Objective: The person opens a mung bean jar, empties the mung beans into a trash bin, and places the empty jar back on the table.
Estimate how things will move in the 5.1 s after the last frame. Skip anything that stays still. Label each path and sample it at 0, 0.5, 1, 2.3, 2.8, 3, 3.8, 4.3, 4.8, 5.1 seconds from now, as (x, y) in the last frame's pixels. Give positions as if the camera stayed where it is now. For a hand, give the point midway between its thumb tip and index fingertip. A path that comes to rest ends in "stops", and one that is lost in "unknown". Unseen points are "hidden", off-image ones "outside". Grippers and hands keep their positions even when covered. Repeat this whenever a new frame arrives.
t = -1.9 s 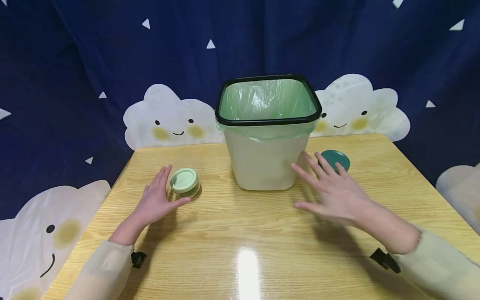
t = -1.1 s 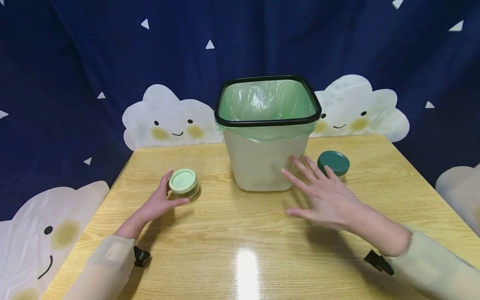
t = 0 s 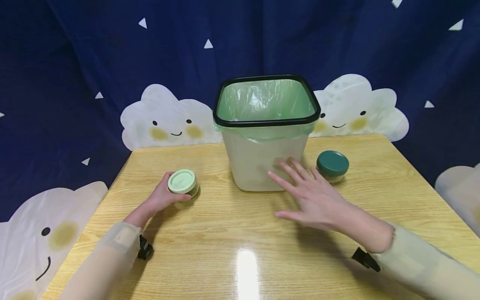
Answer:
clear mung bean jar: (184, 187) (182, 188) (188, 191) (211, 199) (218, 198) (220, 198) (221, 200) (223, 201) stops
light green jar lid: (181, 181) (180, 181) (188, 184) (220, 193) (229, 193) (231, 194) (233, 196) (235, 196) (234, 199) (234, 201)
left hand: (188, 185) (185, 185) (193, 189) (223, 200) (229, 201) (230, 203) (232, 205) (234, 206) (234, 209) (234, 211)
right hand: (274, 192) (266, 192) (257, 192) (227, 186) (227, 188) (227, 189) (227, 195) (228, 196) (227, 200) (227, 202)

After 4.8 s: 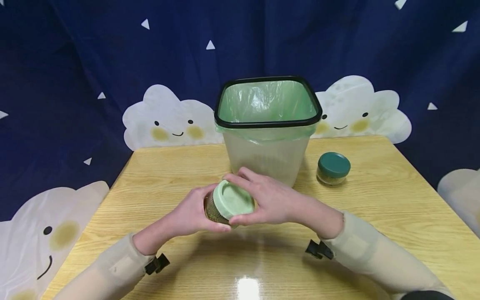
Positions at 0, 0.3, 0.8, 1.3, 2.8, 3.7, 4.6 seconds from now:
right hand: (227, 201) (228, 203) (231, 194) (230, 194) (229, 191) (229, 196) (228, 189)

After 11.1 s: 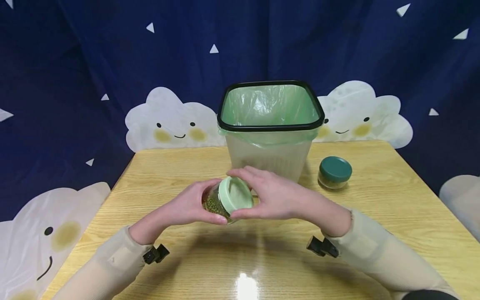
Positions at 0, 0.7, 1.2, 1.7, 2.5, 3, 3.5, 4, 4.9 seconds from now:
light green jar lid: (236, 197) (237, 199) (236, 201) (236, 196) (237, 199) (235, 199) (235, 199) (237, 198) (249, 187)
right hand: (231, 194) (233, 199) (235, 203) (229, 192) (231, 199) (233, 203) (229, 199) (232, 196) (248, 189)

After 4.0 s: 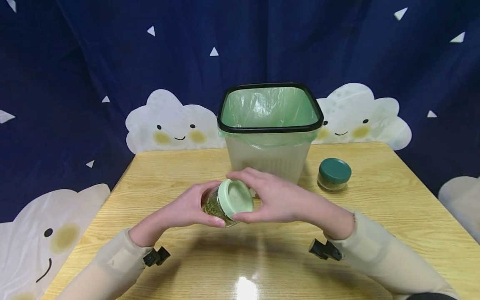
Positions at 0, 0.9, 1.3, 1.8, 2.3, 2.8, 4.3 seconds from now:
clear mung bean jar: (223, 203) (220, 201) (216, 200) (210, 198) (211, 198) (213, 200) (204, 180)
light green jar lid: (236, 199) (249, 188) (267, 190) (277, 210) (283, 221) (284, 225) (286, 225)
left hand: (233, 206) (227, 204) (222, 202) (215, 200) (216, 201) (219, 202) (210, 182)
right hand: (232, 197) (247, 190) (263, 191) (273, 209) (279, 221) (281, 226) (286, 159)

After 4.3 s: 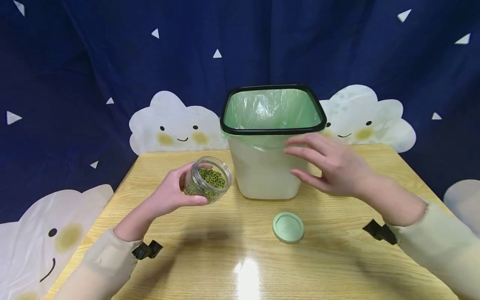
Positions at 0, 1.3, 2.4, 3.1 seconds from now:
clear mung bean jar: (207, 181) (204, 154) (194, 107) (220, 77)
left hand: (213, 184) (208, 156) (199, 108) (225, 80)
right hand: (289, 160) (294, 125) stops

